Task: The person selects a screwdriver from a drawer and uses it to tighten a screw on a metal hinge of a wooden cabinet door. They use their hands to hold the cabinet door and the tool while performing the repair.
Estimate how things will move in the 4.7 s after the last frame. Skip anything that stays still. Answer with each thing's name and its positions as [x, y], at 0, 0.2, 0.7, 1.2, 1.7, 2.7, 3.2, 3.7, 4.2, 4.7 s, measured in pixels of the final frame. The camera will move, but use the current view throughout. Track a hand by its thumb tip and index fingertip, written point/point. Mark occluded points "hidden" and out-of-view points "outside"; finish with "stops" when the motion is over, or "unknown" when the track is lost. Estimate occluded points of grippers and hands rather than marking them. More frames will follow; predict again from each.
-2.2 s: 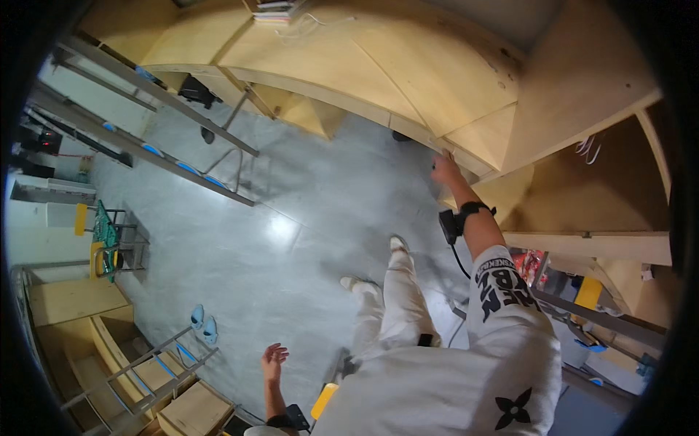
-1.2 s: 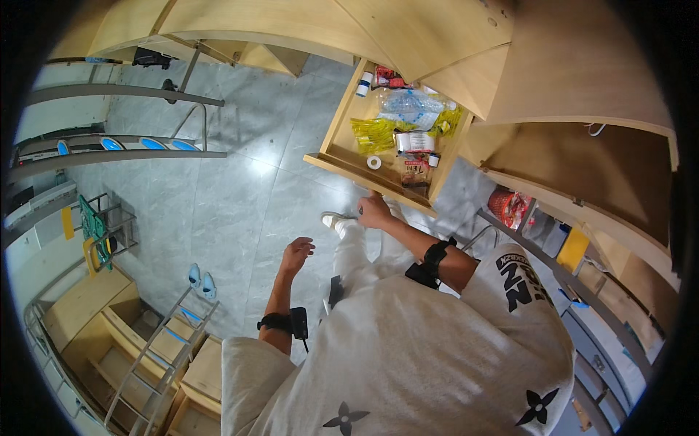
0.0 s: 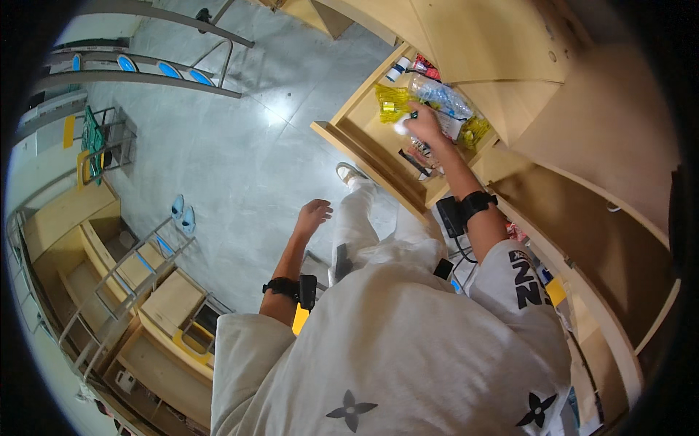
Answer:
green-handled screwdriver: [415, 118] [440, 122] [443, 142] [431, 166] [411, 162] [397, 118] [395, 121] stops
left hand: [325, 206]/[330, 204] [359, 190]/[364, 185] [381, 196]/[386, 190] [390, 199]/[394, 190] [410, 186]/[409, 186] [380, 173]/[366, 159] [381, 174]/[362, 156] [379, 175]/[370, 162] [349, 151]/[343, 142] [371, 141]/[367, 146]
right hand: [407, 121]/[408, 102] [424, 109]/[421, 99] [426, 133]/[420, 121] [416, 162]/[406, 155] [409, 174]/[409, 174] [384, 123]/[390, 118] [382, 126]/[385, 122] [380, 127]/[377, 127] [380, 129]/[377, 127] [389, 109]/[393, 117]

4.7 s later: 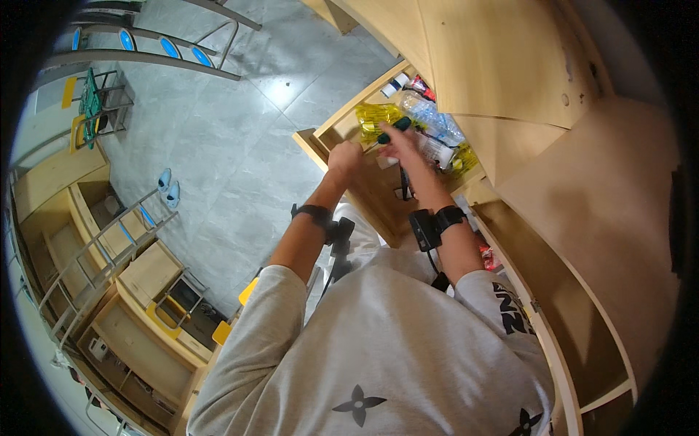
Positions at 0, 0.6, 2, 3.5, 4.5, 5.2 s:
green-handled screwdriver: [384, 137] [388, 137] [384, 134] [359, 101] [343, 111] [342, 111]
left hand: [357, 152]/[353, 156] [372, 152]/[369, 149] [364, 152]/[364, 146] [348, 128]/[353, 127] [338, 135]/[343, 135] [337, 136]/[343, 137]
right hand: [384, 122]/[386, 130] [403, 124]/[404, 119] [396, 116]/[403, 118] [350, 152]/[358, 154] [350, 159]/[350, 160] [355, 153]/[353, 154]

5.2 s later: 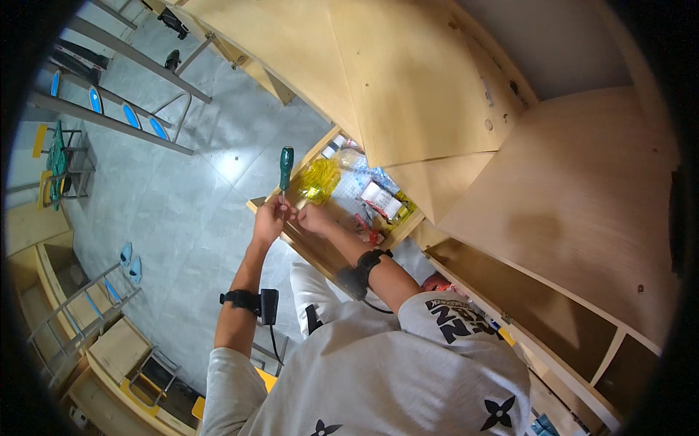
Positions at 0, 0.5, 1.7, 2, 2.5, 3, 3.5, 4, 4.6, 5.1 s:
green-handled screwdriver: [285, 181] [297, 182] [294, 188] [329, 195] [352, 218] [352, 221] [353, 222] [352, 223] stops
left hand: [283, 205]/[289, 205] [291, 206]/[294, 206] [285, 213]/[289, 211] [315, 224]/[322, 216] [328, 238]/[330, 238] [324, 239]/[326, 238] [323, 241]/[322, 238] [320, 240]/[320, 238] [324, 239]/[323, 236] [328, 238]/[330, 234]
right hand: [302, 219]/[301, 221] [301, 217]/[300, 217] [413, 132]/[421, 123] [331, 183]/[339, 162] [358, 204]/[369, 191] [357, 207]/[368, 195] [358, 210]/[369, 197] [357, 209]/[369, 198] [356, 206]/[370, 198] [357, 193]/[368, 194]

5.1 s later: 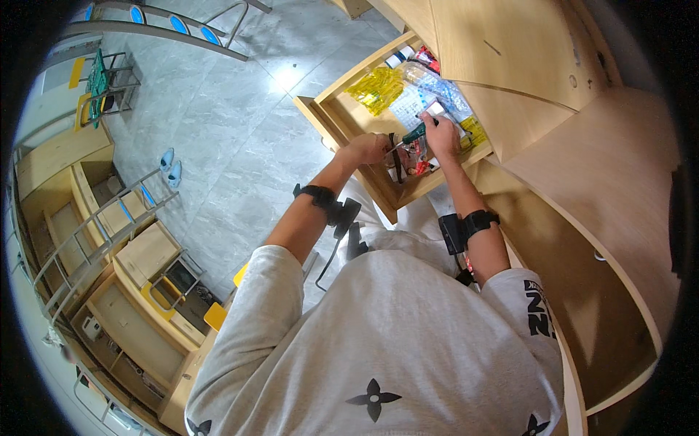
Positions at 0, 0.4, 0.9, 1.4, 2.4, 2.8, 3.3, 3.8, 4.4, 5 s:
green-handled screwdriver: [408, 137] [409, 135] [411, 137] [411, 137] [423, 142] [427, 133] [426, 130] stops
left hand: [383, 153]/[386, 149] [399, 148]/[400, 146] [403, 150]/[401, 149] [402, 151]/[401, 148] [401, 153]/[399, 150] [402, 145]/[400, 142] [402, 142]/[400, 139] [401, 146]/[398, 143] [404, 138]/[402, 137] [404, 144]/[401, 135]
right hand: [423, 112]/[435, 117] [426, 119]/[426, 116] [428, 126]/[427, 117] [424, 118]/[426, 116] [434, 120]/[437, 124] [442, 123]/[439, 115] [442, 112]/[445, 114] [443, 109]/[442, 108] [443, 110]/[439, 105] [445, 110]/[438, 101]

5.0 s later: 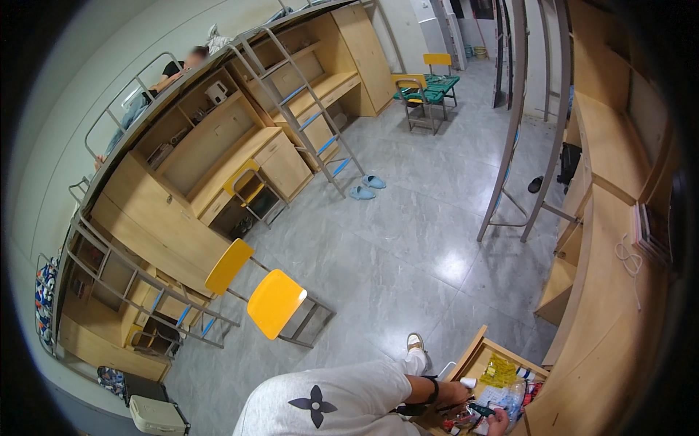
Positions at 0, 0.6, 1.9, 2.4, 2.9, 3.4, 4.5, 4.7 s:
left hand: [457, 401]/[463, 397] [452, 407]/[456, 401] [450, 419]/[457, 411] [453, 409]/[456, 403] [455, 401]/[460, 398] [459, 396]/[464, 394] [445, 401]/[450, 396] [452, 396]/[453, 394]

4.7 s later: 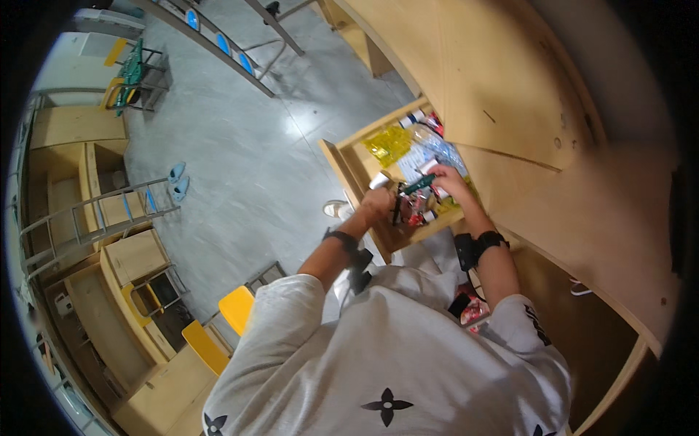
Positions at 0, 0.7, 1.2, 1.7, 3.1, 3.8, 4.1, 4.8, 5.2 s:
right hand: [433, 180]/[428, 174] [430, 179]/[429, 173] [422, 170]/[428, 178] [426, 179]/[422, 170] [424, 170]/[429, 178] [421, 168]/[424, 173] [422, 176]/[424, 176] [424, 171]/[429, 180] [426, 179]/[421, 174]

